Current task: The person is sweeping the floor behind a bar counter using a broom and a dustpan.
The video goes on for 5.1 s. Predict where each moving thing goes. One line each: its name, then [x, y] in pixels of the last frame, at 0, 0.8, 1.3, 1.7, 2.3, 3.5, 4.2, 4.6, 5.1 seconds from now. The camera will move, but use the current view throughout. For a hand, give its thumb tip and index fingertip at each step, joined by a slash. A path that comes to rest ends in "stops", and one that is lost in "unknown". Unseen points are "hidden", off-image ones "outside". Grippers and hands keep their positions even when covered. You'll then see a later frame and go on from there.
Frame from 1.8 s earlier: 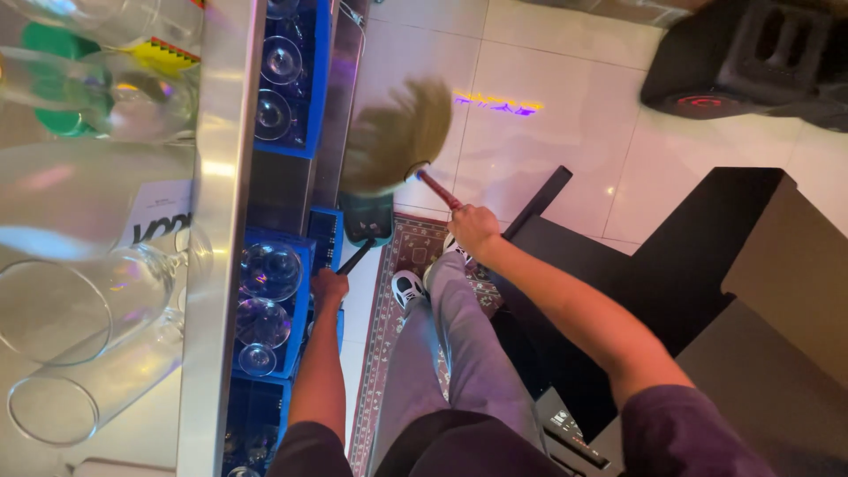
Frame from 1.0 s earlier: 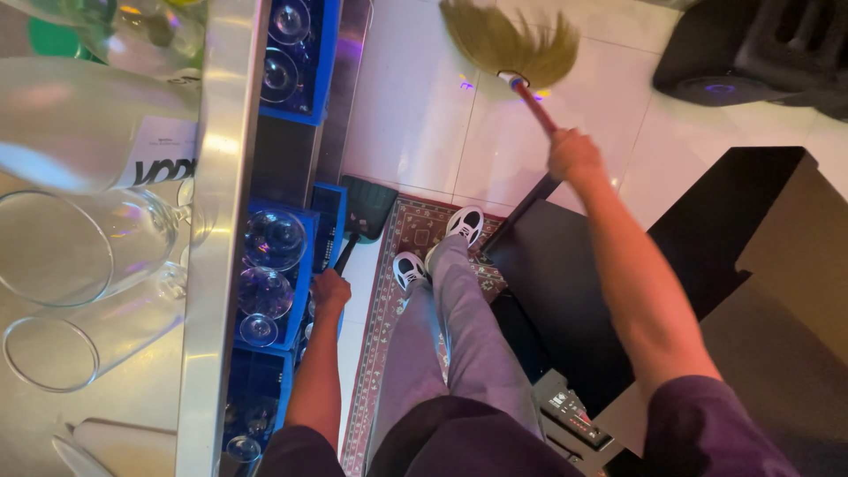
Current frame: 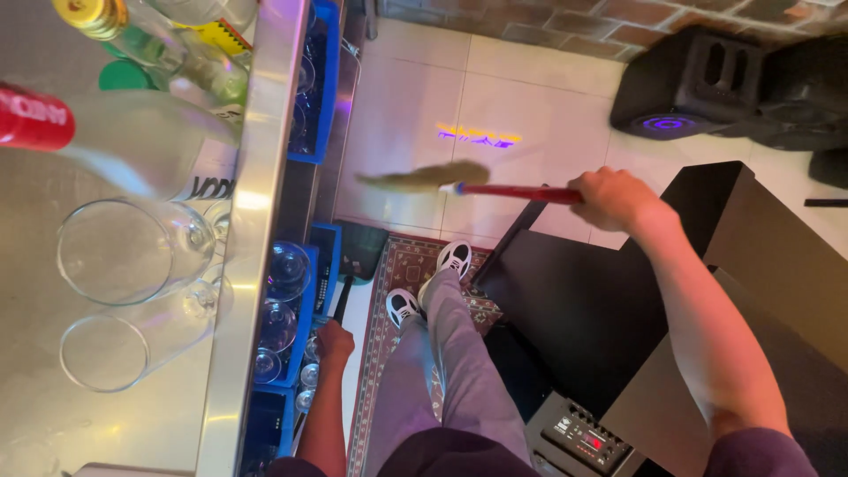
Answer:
straw broom with red handle: [450, 186] [393, 230] [429, 241] [519, 131] [372, 240] [446, 204] [533, 111] [490, 198] [558, 119]
green dustpan with long black handle: [356, 260] [363, 269] [365, 270] [362, 258] [363, 272] [376, 268] [412, 186] [396, 178] [430, 149]
left hand: [347, 331]/[341, 328] [351, 334]/[343, 329] [345, 345]/[341, 339] [344, 338]/[338, 329] [344, 337]/[340, 333] [362, 375]/[350, 360] [381, 297]/[370, 282] [375, 283]/[363, 269] [397, 242]/[391, 233]
right hand: [576, 209]/[572, 195] [440, 286]/[442, 285] [536, 261]/[534, 249] [584, 199]/[593, 199] [447, 276]/[451, 276] [536, 243]/[538, 242] [647, 183]/[648, 182] [564, 242]/[572, 240] [631, 191]/[632, 191]

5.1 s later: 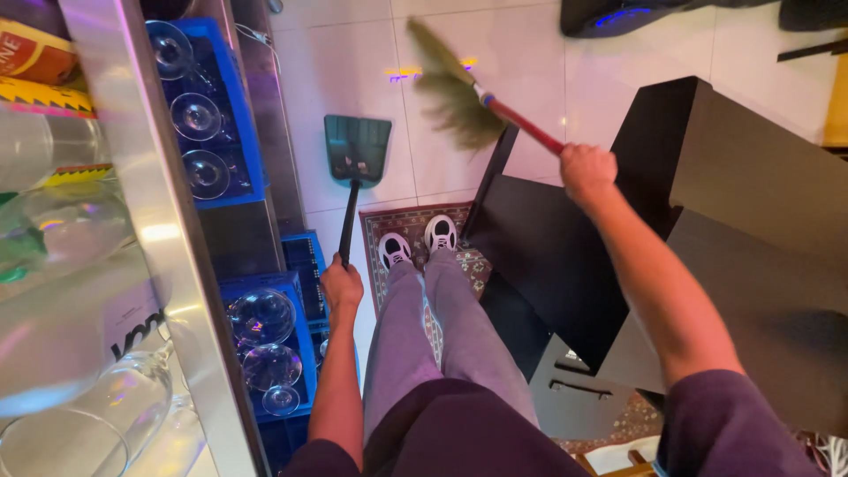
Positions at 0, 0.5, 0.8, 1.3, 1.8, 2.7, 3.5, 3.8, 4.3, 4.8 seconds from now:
straw broom with red handle: [481, 94] [581, 103] [552, 138] [606, 77] outside [541, 87] outside outside outside outside
green dustpan with long black handle: [356, 159] [373, 128] [388, 107] [437, 59] [479, 3] [439, 5] outside outside outside outside
left hand: [348, 265]/[341, 256] [359, 236]/[351, 227] [367, 219]/[355, 205] [395, 171]/[385, 155] [416, 98]/[409, 86] [381, 89]/[375, 84] [383, 67]/[378, 58] [387, 57]/[384, 54] [385, 51]/[383, 47] [386, 49]/[384, 44]
right hand: [571, 157]/[574, 155] [587, 136]/[603, 139] [570, 182]/[572, 192] [592, 158]/[581, 173] [611, 97]/[596, 110] [557, 219]/[566, 226] [553, 131]/[564, 138] [549, 93]/[560, 99] [645, 75]/[655, 86] [634, 90]/[634, 94]

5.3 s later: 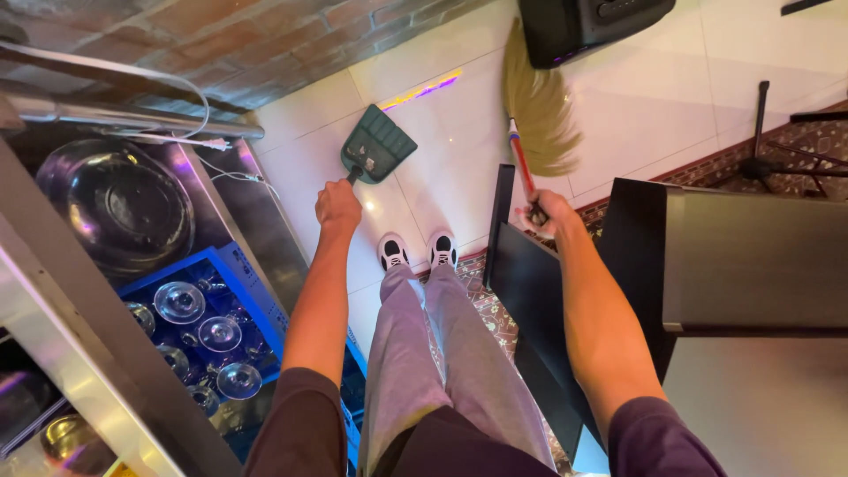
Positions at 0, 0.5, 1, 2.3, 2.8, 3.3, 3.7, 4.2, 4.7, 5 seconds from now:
straw broom with red handle: [515, 126] [475, 144] [475, 89] [440, 179] [473, 185] [472, 169] [427, 141] [436, 119] [389, 176] [333, 270]
green dustpan with long black handle: [375, 150] [371, 154] [357, 156] [357, 183] [401, 188] [395, 187] [355, 216] [325, 262] [314, 270] [313, 288]
left hand: [348, 201]/[347, 195] [343, 189]/[344, 185] [324, 193]/[321, 191] [323, 228]/[315, 224] [353, 228]/[344, 224] [338, 242]/[330, 241] [324, 290]/[316, 288] [307, 326]/[302, 326] stops
right hand: [529, 196]/[529, 201] [503, 222]/[512, 220] [555, 213]/[558, 203] [467, 272]/[479, 265] [496, 310]/[498, 301] [492, 282]/[489, 277] [483, 227]/[483, 229] [486, 184]/[490, 177] [434, 252]/[435, 252] [417, 295]/[416, 288]

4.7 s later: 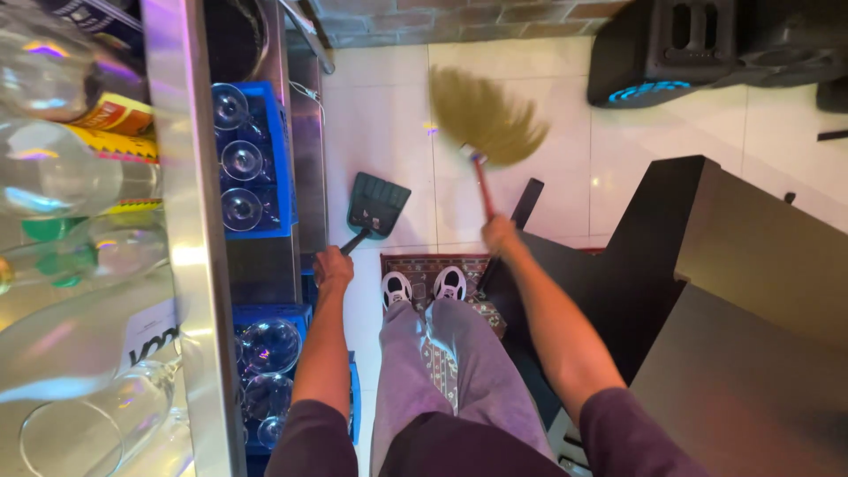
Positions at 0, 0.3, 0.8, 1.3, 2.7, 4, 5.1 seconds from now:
straw broom with red handle: [476, 151] [404, 208] [438, 115] [418, 166] [366, 235] [362, 384] outside
green dustpan with long black handle: [375, 211] [366, 228] [355, 228] [348, 250] [363, 338] [380, 461] outside
left hand: [346, 258]/[340, 256] [345, 258]/[339, 256] [343, 282]/[336, 283] [343, 295]/[336, 297] [386, 415]/[377, 411] outside outside
right hand: [490, 233]/[489, 235] [475, 256]/[472, 253] [529, 177]/[524, 170] [470, 232]/[470, 223] [423, 287]/[422, 274] [390, 404]/[391, 389] outside

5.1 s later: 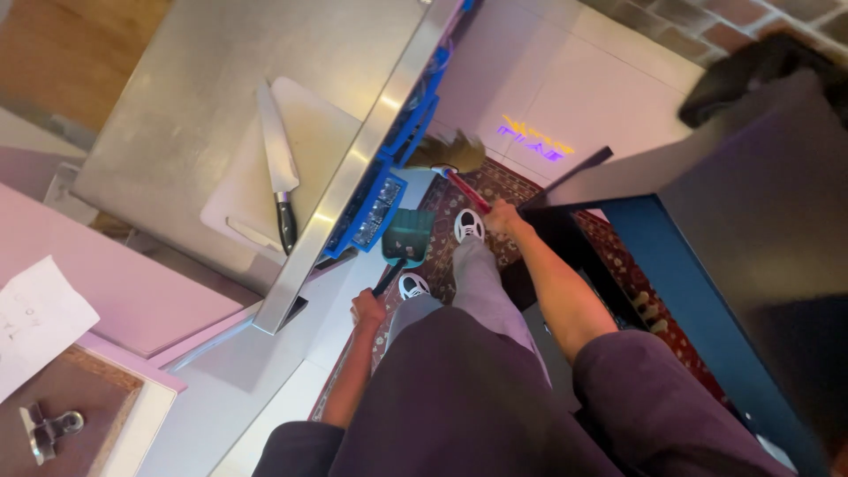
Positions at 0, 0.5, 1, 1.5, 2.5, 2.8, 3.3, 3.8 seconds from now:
straw broom with red handle: [445, 168] [449, 179] [458, 114] [438, 148] [406, 252] [369, 296] [366, 331] [351, 390]
green dustpan with long black handle: [405, 242] [396, 267] [387, 252] [386, 259] [358, 334] [338, 363] [339, 405] [320, 451]
left hand: [381, 296]/[375, 293] [372, 326]/[366, 322] [370, 322]/[363, 314] [370, 332]/[361, 324] [342, 411]/[336, 403] [333, 446]/[324, 436] outside outside
right hand: [485, 218]/[490, 219] [489, 232]/[494, 230] [488, 152]/[495, 162] [463, 202]/[467, 196] [470, 284]/[467, 264] [451, 314]/[443, 294] [477, 346]/[475, 341] [494, 411]/[484, 390]

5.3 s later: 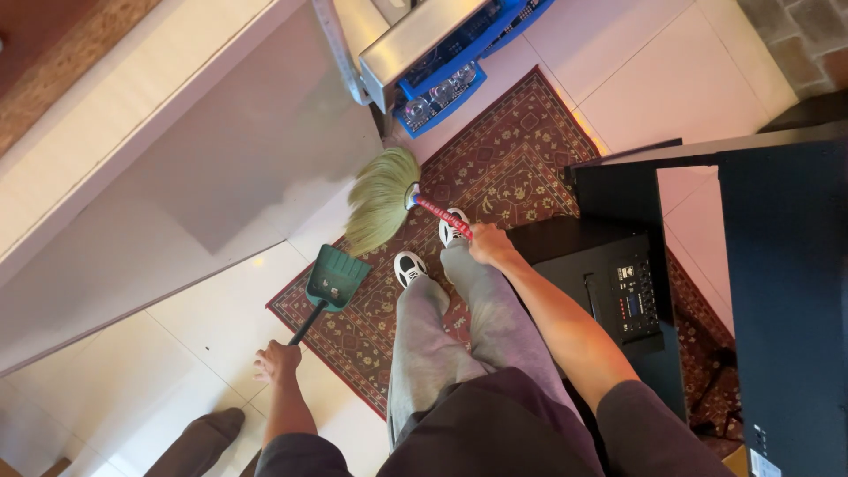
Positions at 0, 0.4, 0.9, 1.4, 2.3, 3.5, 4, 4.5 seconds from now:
straw broom with red handle: [409, 196] [453, 171] [557, 94] [625, 50] [558, 68] outside [632, 32] outside
green dustpan with long black handle: [334, 284] [342, 257] stops
left hand: [293, 350]/[281, 348] [345, 293]/[320, 274] [407, 235]/[402, 221] [449, 171]/[452, 162] [450, 153]/[452, 148] [576, 65]/[577, 59] [594, 68]/[597, 63] [596, 62]/[598, 58]
right hand: [471, 242]/[471, 234] [507, 223]/[505, 215] [592, 142]/[587, 143] [643, 105]/[648, 96] [620, 116]/[612, 115] outside [673, 57]/[677, 65] [751, 29]/[746, 43]

